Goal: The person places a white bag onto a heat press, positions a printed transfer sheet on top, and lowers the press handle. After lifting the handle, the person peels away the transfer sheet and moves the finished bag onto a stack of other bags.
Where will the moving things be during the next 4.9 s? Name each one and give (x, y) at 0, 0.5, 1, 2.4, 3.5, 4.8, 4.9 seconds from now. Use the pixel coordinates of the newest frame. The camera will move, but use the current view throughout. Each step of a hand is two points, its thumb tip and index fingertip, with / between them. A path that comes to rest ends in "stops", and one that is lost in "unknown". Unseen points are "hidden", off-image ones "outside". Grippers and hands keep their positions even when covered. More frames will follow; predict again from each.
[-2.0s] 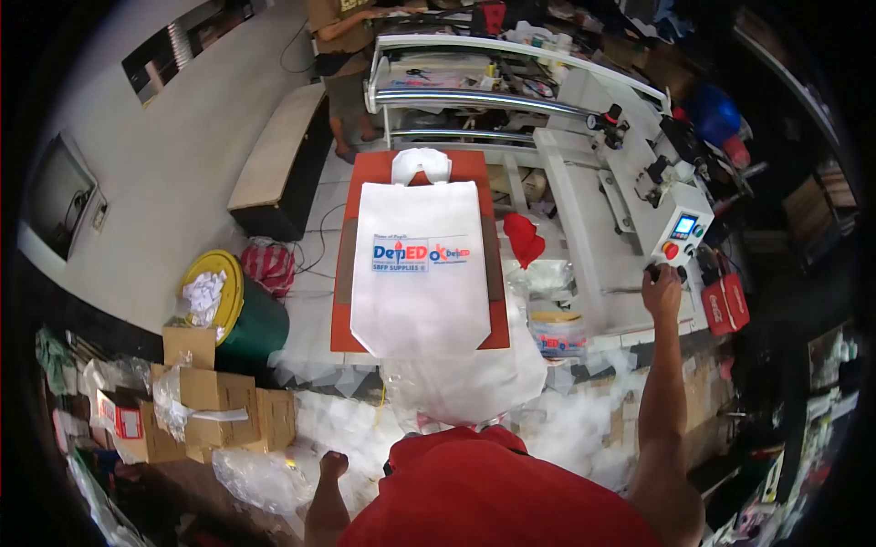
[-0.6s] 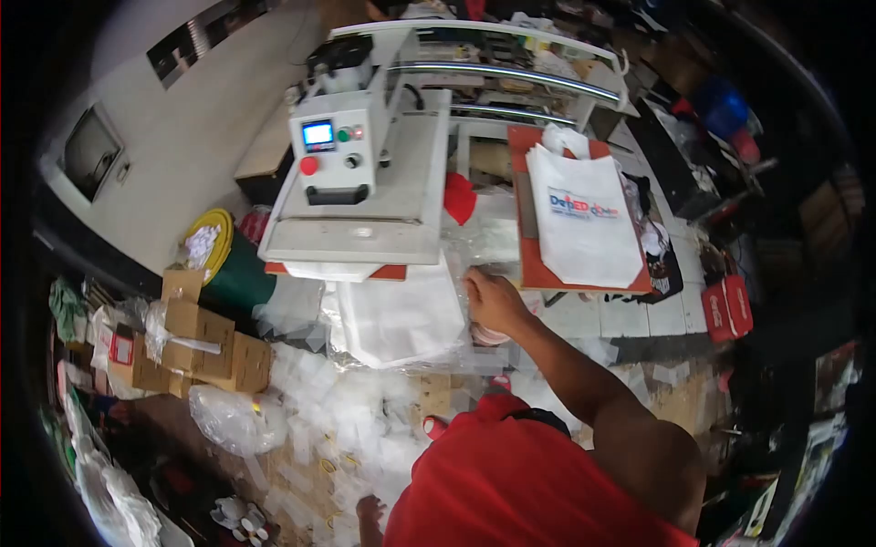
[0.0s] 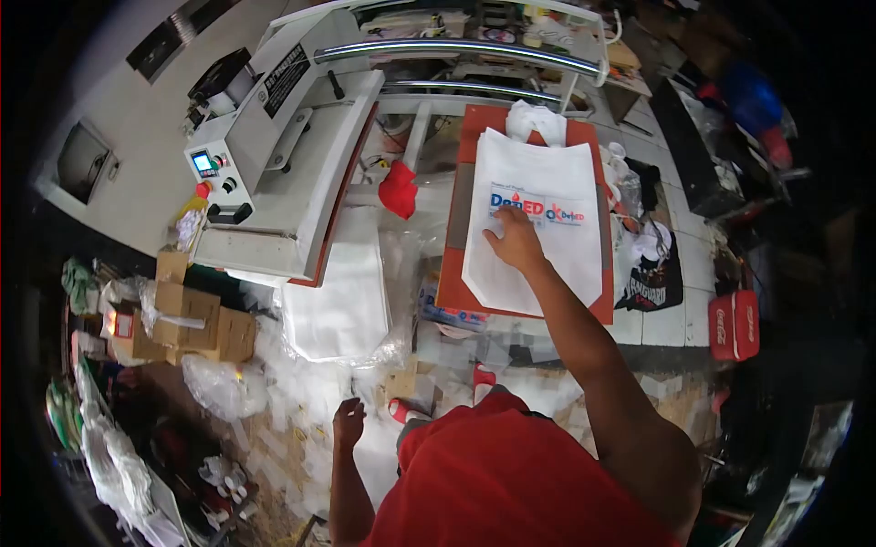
white tote bag: (337, 298) (337, 298) (337, 298) (343, 307) (362, 290) (536, 226) (532, 226)
left hand: (359, 402)/(358, 397) (358, 402)/(355, 397) (231, 234)/(223, 238) (383, 462)/(384, 462) (240, 285)/(224, 258) (464, 249)/(464, 222) (433, 271)/(430, 244)
right hand: (488, 227)/(496, 211) (575, 186)/(577, 186) (631, 354)/(636, 362) (366, 301)/(389, 287) (436, 206)/(433, 188) (617, 271)/(620, 264) (632, 297)/(632, 296)

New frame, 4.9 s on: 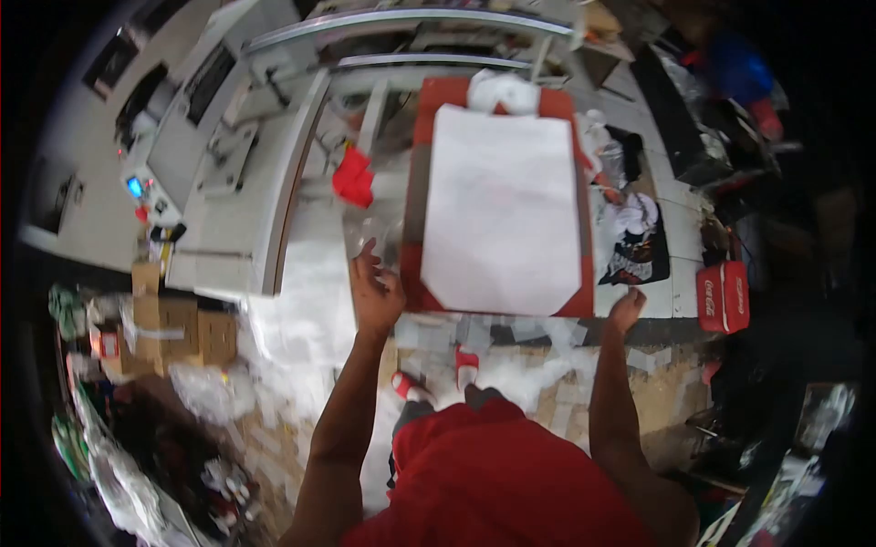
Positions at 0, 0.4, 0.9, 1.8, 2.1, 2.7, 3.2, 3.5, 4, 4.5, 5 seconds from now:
DepED logo transfer sheet: hidden (411, 295) (414, 289) (514, 329) (518, 203) (507, 190) stops
left hand: (386, 274)/(380, 245) (367, 447)/(368, 440) (365, 439)/(363, 431) (481, 309)/(482, 283) (458, 196)/(452, 182) (454, 202)/(449, 180) (460, 223)/(462, 201) (461, 224)/(462, 204) (461, 224)/(463, 206) (414, 240)/(409, 218) (368, 464)/(367, 470)
right hand: (616, 282)/(616, 280) (423, 299)/(427, 283) (419, 280)/(422, 272) (535, 307)/(530, 293) (592, 205)/(603, 183) (540, 230)/(546, 207) (541, 231)/(549, 206) (540, 231)/(549, 206) (541, 231)/(549, 207) (560, 222)/(570, 198) (320, 252)/(298, 242)

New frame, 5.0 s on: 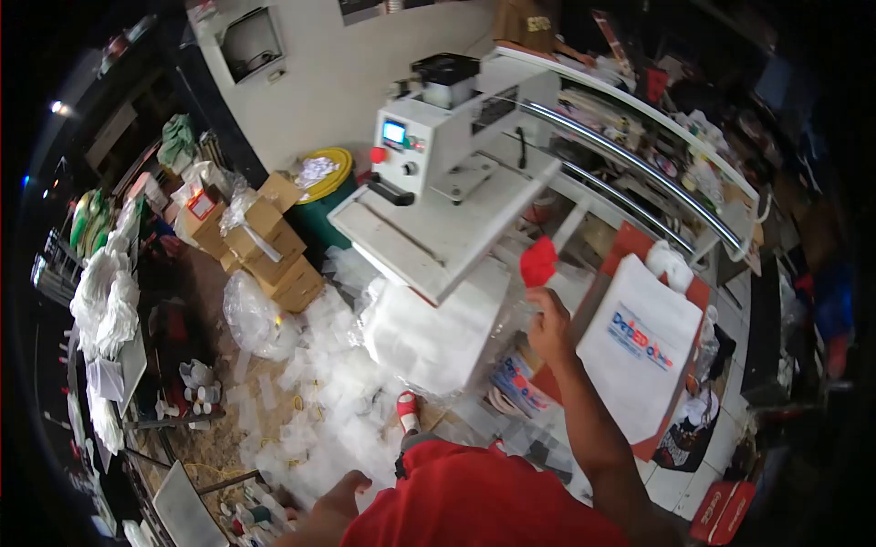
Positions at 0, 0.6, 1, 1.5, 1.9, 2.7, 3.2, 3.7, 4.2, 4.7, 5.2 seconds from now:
white heat press head: (438, 178) (437, 175) (440, 173) (496, 196) (591, 267) (653, 315) (668, 325) stops
bunch of printed white bags: hidden (431, 215) (431, 215) (431, 215) (431, 215) (431, 215) (431, 215) (431, 215) (429, 214) (227, 369) (215, 546)
DepED logo transfer sheet: hidden hidden hidden (437, 209) (437, 209) (437, 209) (426, 205) (310, 235) hidden hidden hidden
left hand: (372, 481)/(365, 485) (328, 391)/(330, 391) (324, 405)/(328, 407) (325, 394)/(324, 395) (345, 377)/(345, 376) (429, 233)/(431, 222) (418, 185)/(415, 186) (317, 249)/(308, 265) (382, 209)/(384, 204) (203, 352)/(202, 318) (187, 515)/(187, 502)
right hand: (538, 310)/(533, 293) (376, 193)/(380, 182) (382, 191)/(383, 185) (436, 229)/(438, 223) (518, 282)/(539, 288) (617, 347)/(627, 348) (624, 345)/(642, 337) (455, 250)/(468, 248) (451, 340)/(459, 336) (428, 383)/(431, 379) (341, 478)/(343, 470)

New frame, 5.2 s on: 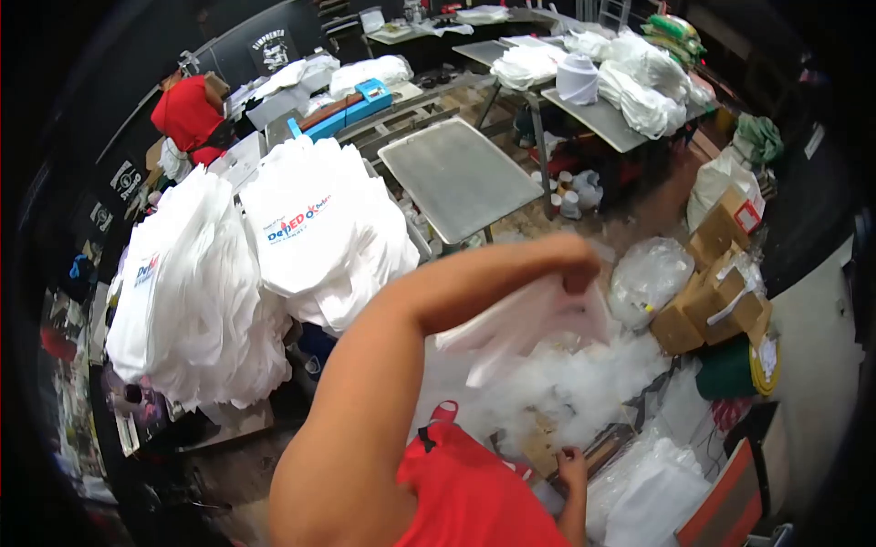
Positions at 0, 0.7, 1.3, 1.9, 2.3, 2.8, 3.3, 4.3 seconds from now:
bunch of printed white bags: (527, 325) (423, 181) (445, 131) (431, 178) (433, 179) (485, 203) hidden hidden
white tote bag: (657, 499) (657, 499) (657, 499) (657, 499) (657, 499) (657, 499) (631, 509) (755, 526)
left hand: (567, 282)/(575, 278) (415, 209)/(405, 205) (451, 118)/(443, 112) (421, 210)/(413, 212) (423, 216)/(412, 211) (480, 301)/(483, 280) (618, 421)/(627, 414) (782, 478)/(785, 483)
right hand: (560, 450)/(566, 449) (553, 451)/(557, 454) (545, 451)/(549, 453) (549, 449)/(551, 451) (540, 469)/(540, 473) (599, 513)/(600, 515) (622, 546)/outside outside

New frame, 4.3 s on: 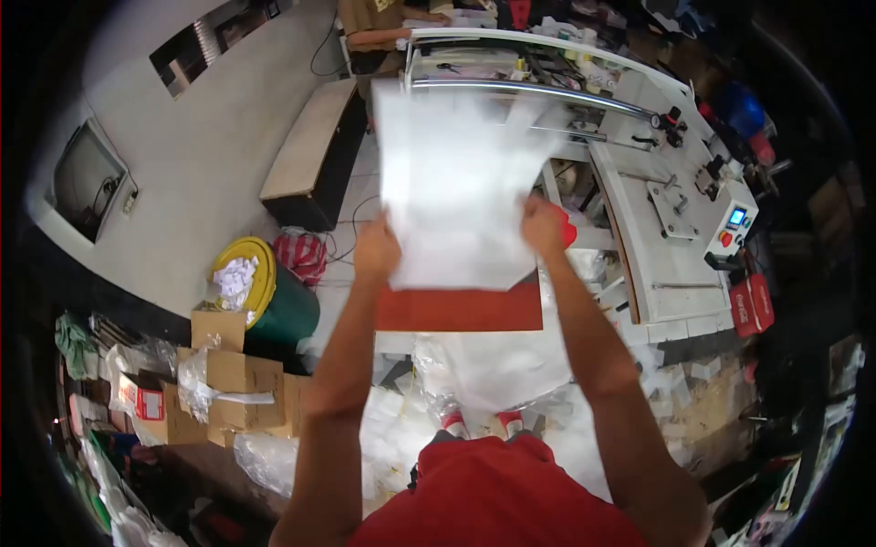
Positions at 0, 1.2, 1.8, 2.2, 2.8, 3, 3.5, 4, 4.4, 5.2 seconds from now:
white tote bag: (458, 191) (451, 259) stops
DepED logo transfer sheet: hidden hidden (585, 328) (587, 339) (525, 324) (470, 260) (451, 242) (451, 243) (453, 243) (447, 246)
left hand: (383, 224)/(383, 203) (346, 320)/(338, 313) (422, 486)/(413, 485) (431, 460)/(424, 457) (362, 342)/(359, 344) (355, 293)/(354, 287) (408, 275)/(404, 252) (411, 276)/(406, 252) (411, 276)/(406, 252) (337, 448)/(334, 446)
right hand: (531, 206)/(529, 199) (579, 304)/(583, 300) (603, 319)/(618, 316) (618, 331)/(624, 327) (572, 273)/(568, 267) (521, 233)/(521, 227) (491, 261)/(501, 247) (481, 272)/(490, 255) (483, 271)/(492, 255) (705, 263)/(720, 256)

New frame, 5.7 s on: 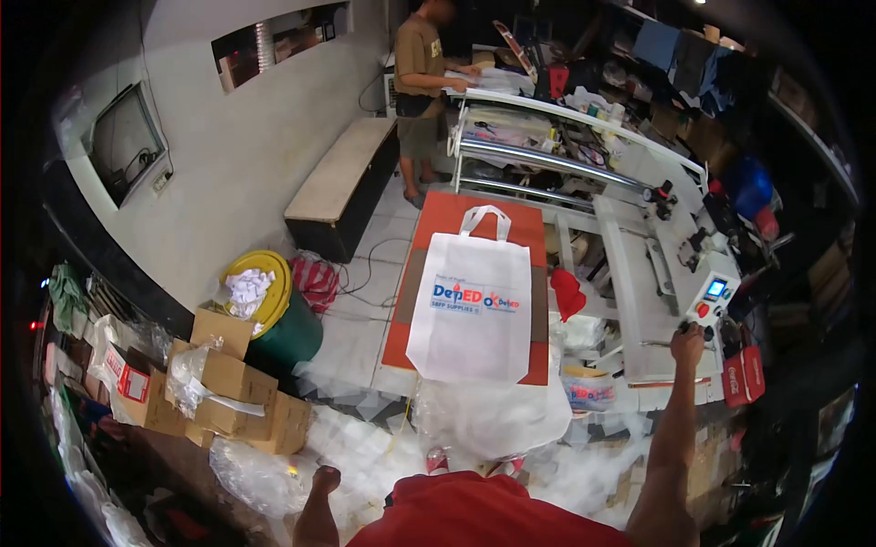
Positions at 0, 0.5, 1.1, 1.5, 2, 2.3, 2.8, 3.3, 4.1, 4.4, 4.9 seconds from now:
white heat press head: (676, 278) (590, 272) (499, 262) (505, 252) stops
left hand: (336, 467)/(335, 471) (369, 468)/(369, 468) (384, 486)/(386, 488) (445, 486)/(447, 489) (526, 483)/(517, 478) (477, 496)/(469, 492) (513, 331)/(503, 324) (505, 333)/(495, 325) (532, 328)/(526, 304) (565, 436)/(569, 425) (553, 518)/(547, 515)
right hand: (682, 328)/(689, 324) (589, 324)/(599, 322) (507, 326)/(506, 307) (694, 353)/(697, 345) (690, 301)/(690, 299) (687, 307)/(688, 304) (676, 405)/(673, 401) (688, 367)/(693, 361) (692, 344)/(695, 337) (675, 324)/(677, 315) (666, 321)/(666, 312)

